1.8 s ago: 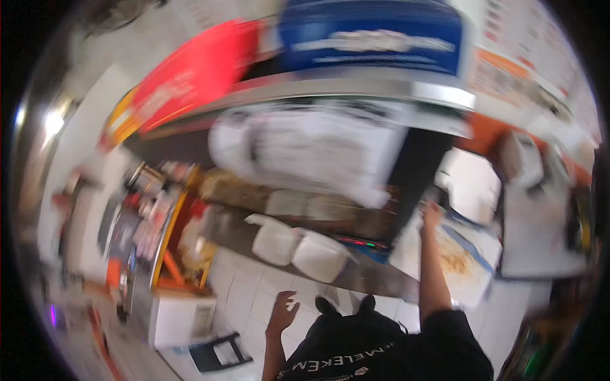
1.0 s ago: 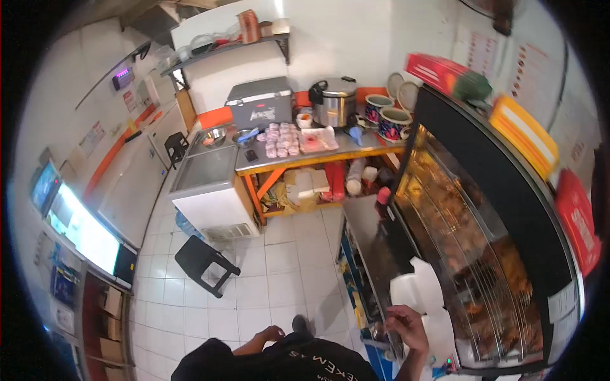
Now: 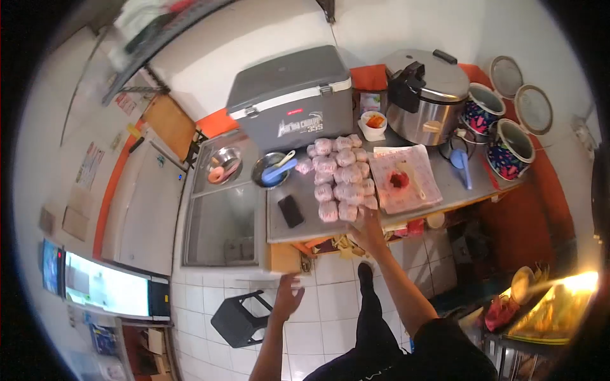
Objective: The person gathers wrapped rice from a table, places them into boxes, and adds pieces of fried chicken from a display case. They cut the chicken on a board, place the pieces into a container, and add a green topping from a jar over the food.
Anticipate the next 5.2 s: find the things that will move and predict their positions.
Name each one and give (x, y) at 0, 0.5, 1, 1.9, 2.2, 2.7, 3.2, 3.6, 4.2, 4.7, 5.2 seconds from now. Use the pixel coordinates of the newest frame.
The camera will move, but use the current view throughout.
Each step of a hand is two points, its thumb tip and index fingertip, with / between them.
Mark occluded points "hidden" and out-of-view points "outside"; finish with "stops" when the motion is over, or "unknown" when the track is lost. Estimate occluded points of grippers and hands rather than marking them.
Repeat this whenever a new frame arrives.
paper-wrapped rice ball: hidden (327, 164) (337, 239) outside outside outside stops
paper-wrapped rice ball: (368, 204) (360, 177) (419, 282) hidden outside outside outside hidden outside stops
left hand: (303, 289)/(299, 273) (337, 166)/(320, 155) (339, 242)/(337, 225) outside outside outside outside unknown
right hand: (348, 229)/(363, 206) (354, 186)/(365, 165) (420, 279)/(414, 271) unknown

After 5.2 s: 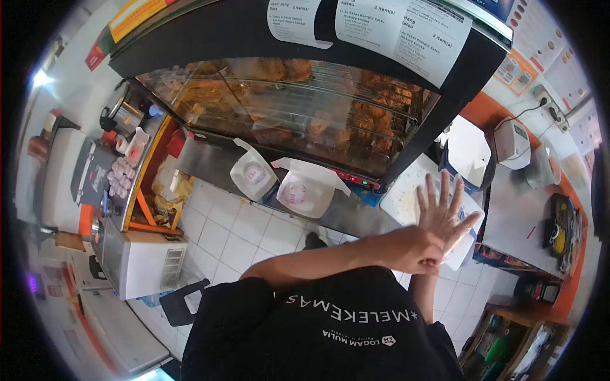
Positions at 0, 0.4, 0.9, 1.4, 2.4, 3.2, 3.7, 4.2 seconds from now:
sliding glass door: (348, 114) (338, 122) (259, 108) (269, 101) stops
left hand: (432, 268)/(434, 258) (377, 137)/(399, 128) (285, 129)/(283, 106) (248, 211)/(248, 190) (249, 205)/(252, 189) (246, 218)/(247, 199) (258, 217)/(262, 199) (273, 220)/(281, 202)
right hand: (480, 217)/(460, 179) (448, 208)/(438, 183) (350, 96)/(354, 78) (374, 81)/(372, 58) (389, 192)/(403, 189) (376, 57)/(400, 39) (389, 91)/(406, 77) (388, 99)/(407, 95)

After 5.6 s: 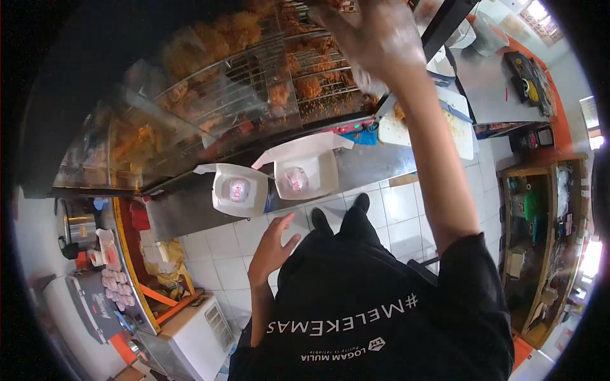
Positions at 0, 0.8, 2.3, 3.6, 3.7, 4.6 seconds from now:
fried chicken piece: hidden hidden hidden outside (389, 46) (420, 115)
left hand: (299, 238)/(292, 214) (286, 236)/(277, 213) (307, 246)/(301, 225) (280, 254)/(271, 237) (280, 256)/(270, 239) (291, 254)/(281, 237)
right hand: (336, 20)/outside (353, 3)/outside (332, 15)/outside (352, 25)/(318, 2) (390, 67)/(374, 34) (313, 18)/(292, 0)

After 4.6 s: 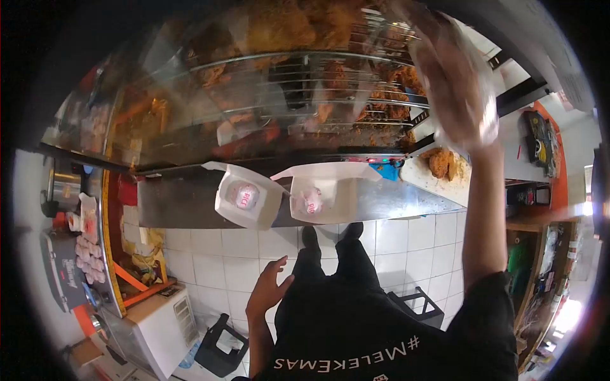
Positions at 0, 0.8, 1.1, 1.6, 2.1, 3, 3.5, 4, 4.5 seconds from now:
fried chicken piece: hidden hidden (496, 131) (446, 163) (453, 167) stops
fried chicken piece: hidden hidden hidden hidden hidden hidden hidden (472, 122) (452, 151)
left hand: (293, 278)/(285, 258) (283, 281)/(274, 262) (286, 278)/(279, 258) (295, 278)/(293, 257) (453, 261)/(466, 244) (348, 281)/(354, 262) (323, 271)/(324, 253) (312, 265)/(313, 249) (310, 250)/(311, 234)
right hand: (422, 50)/(406, 20) (423, 30)/(409, 2) (503, 155)/(513, 133) (458, 160)/(464, 153) (510, 215)/(491, 174) (366, 24)/(352, 5) (363, 22)/(345, 8) (496, 140)/(497, 125) (464, 159)/(466, 158)

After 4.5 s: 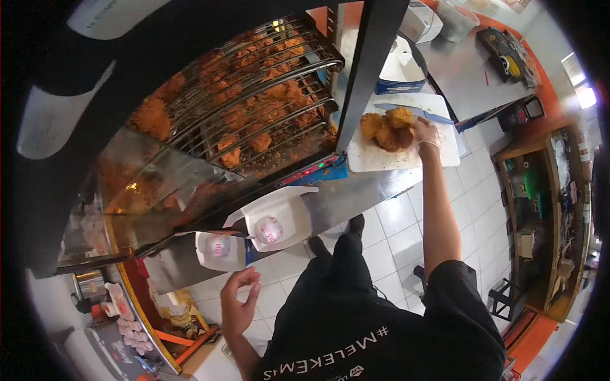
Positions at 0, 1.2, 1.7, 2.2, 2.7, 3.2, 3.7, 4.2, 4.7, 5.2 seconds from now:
sliding glass door: (167, 190) (167, 190) (167, 190) (161, 181) (197, 154) (258, 146) hidden hidden hidden hidden
blue kitchen knife: (419, 113) (419, 113) (419, 113) (419, 113) (419, 113) (419, 113) (419, 113) (421, 113) (451, 135) (445, 134)
fried chicken piece: (400, 117) (390, 104) stops
fried chicken piece: hidden hidden hidden (283, 108) (446, 139) (428, 124) (412, 127) (444, 133) stops
left hand: (257, 284)/(253, 271) (238, 303)/(229, 290) (221, 283)/(212, 266) (183, 177)/(150, 164) (225, 149)/(190, 124) (328, 106)/(308, 71) (417, 170)/(412, 148) (439, 159)/(431, 141) (439, 138)/(430, 131) (435, 120)/(430, 123)
right hand: (415, 120)/(419, 116) (218, 86)/(203, 69) (214, 84)/(202, 68) (334, 132)/(316, 103) (449, 144)/(448, 133) (431, 138)/(424, 123) (414, 131)/(407, 126) (441, 125)/(430, 110) (460, 145)/(462, 151) (454, 151)/(457, 157)

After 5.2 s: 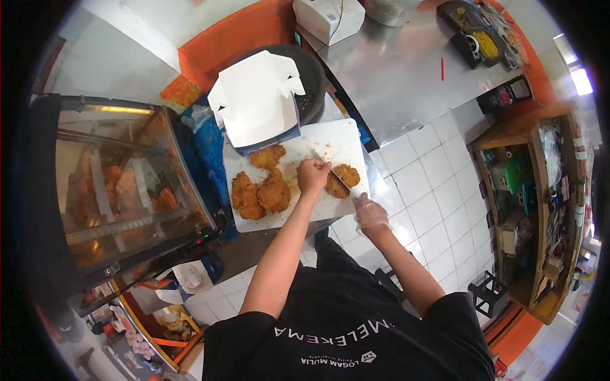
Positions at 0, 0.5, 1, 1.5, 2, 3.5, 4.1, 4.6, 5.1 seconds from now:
blue kitchen knife: (341, 181) (339, 184) (335, 188) (349, 177) (352, 170) (328, 149) stops
fried chicken piece: (275, 192) (275, 192) (275, 192) (275, 192) (275, 192) (275, 192) (275, 192) (308, 188) (325, 182)
fried chicken piece: (342, 180) (342, 180) (342, 180) (342, 180) (342, 180) (279, 232) (201, 269) stops
left hand: (330, 163)/(324, 167) (328, 165)/(322, 169) (323, 165)/(320, 170) (338, 155)/(333, 161) (343, 147)/(338, 152) (226, 301)/(215, 294) (229, 319)/(226, 311) (267, 282)/(260, 270) (327, 201)/(306, 182)
right hand: (354, 200)/(363, 203) (350, 203)/(357, 208) (345, 206)/(351, 210) (356, 200)/(363, 203) (359, 191)/(368, 195) (261, 251)/(256, 239) (222, 267)/(219, 253) (315, 199)/(304, 174) (359, 162)/(359, 155)

